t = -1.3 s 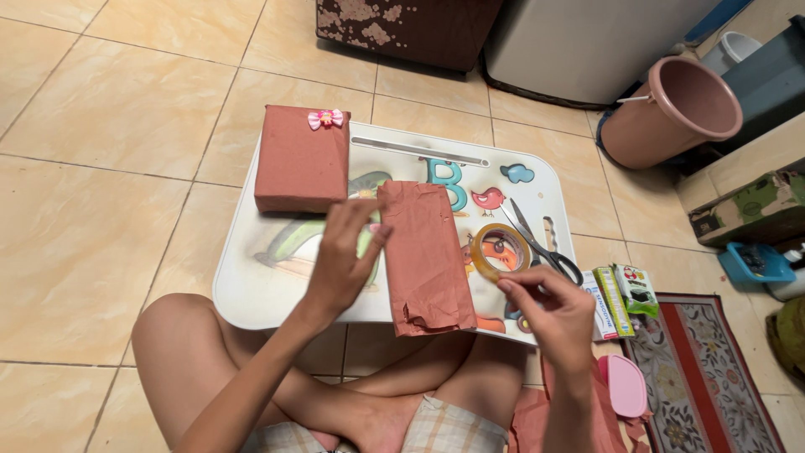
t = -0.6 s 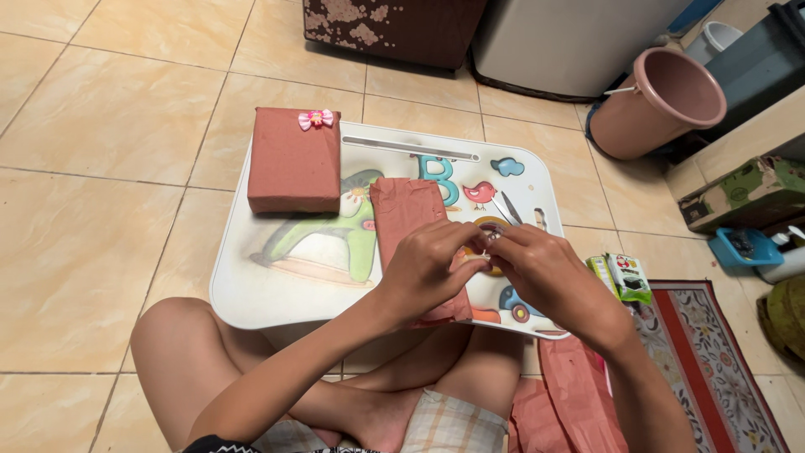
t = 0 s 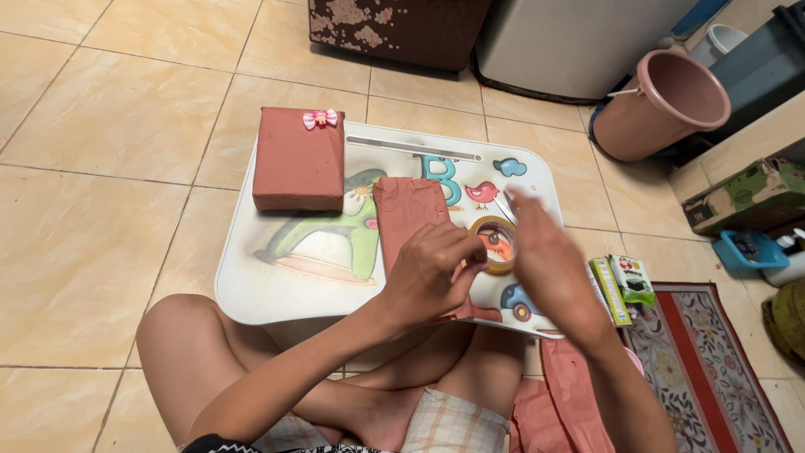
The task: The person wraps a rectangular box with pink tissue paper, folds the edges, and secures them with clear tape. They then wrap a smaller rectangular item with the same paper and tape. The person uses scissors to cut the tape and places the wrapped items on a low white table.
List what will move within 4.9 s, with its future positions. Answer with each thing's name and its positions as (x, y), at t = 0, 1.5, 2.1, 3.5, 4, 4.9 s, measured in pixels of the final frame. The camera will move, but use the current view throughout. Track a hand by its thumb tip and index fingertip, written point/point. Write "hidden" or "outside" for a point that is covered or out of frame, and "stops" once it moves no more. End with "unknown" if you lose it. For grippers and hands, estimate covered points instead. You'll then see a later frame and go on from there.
strip of clear tape: (484, 260) (467, 252) (465, 237) (443, 229) stops
left hand: (479, 264)/(477, 255) (445, 209)/(453, 261) (462, 214)/(462, 210) (435, 212)/(439, 205) stops
right hand: (528, 238)/(509, 201) (483, 269)/(502, 233) (474, 262)/(492, 230) (447, 241)/(477, 234) stops

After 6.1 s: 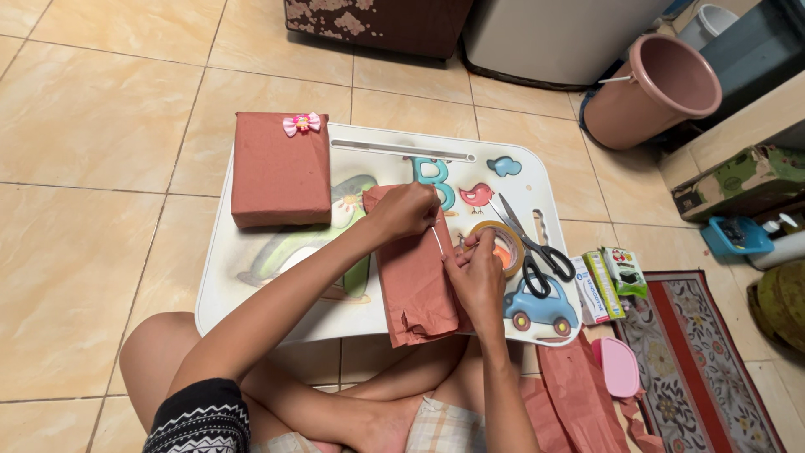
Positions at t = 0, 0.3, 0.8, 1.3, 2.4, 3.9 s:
left hand: (430, 218)/(428, 215) (433, 213)/(439, 204) (431, 216)/(428, 195) (432, 217)/(430, 208) (447, 227)/(435, 212) (377, 343)/(395, 319)
right hand: (445, 255)/(472, 243) (445, 255)/(472, 242) (442, 258)/(440, 234) (425, 297)/(441, 254) (428, 310)/(442, 264) (451, 339)/(440, 317)

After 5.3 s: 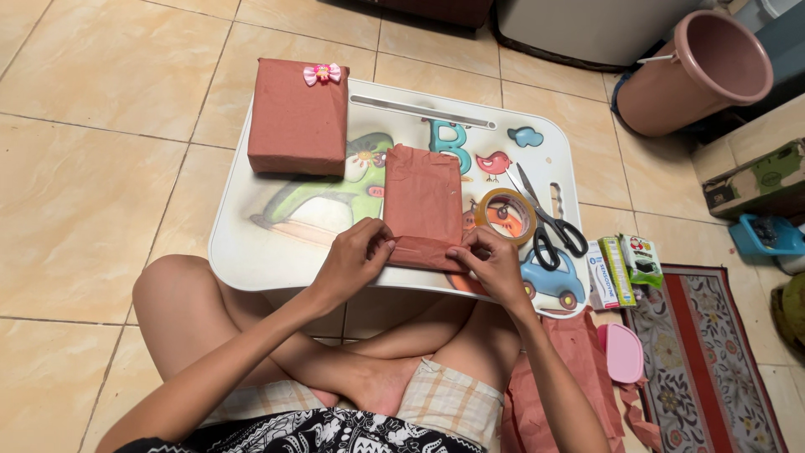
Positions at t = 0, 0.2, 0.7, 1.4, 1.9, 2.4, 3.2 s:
left hand: (391, 244)/(387, 239) (392, 243)/(388, 238) (401, 268)/(415, 251) (388, 273)/(404, 244) (389, 268)/(399, 240) (393, 261)/(399, 240) (391, 256)/(395, 238)
right hand: (452, 250)/(464, 254) (451, 247)/(462, 249) (455, 253)/(454, 243) (451, 265)/(454, 236) (418, 273)/(417, 242) (456, 265)/(459, 236) (451, 271)/(455, 242)

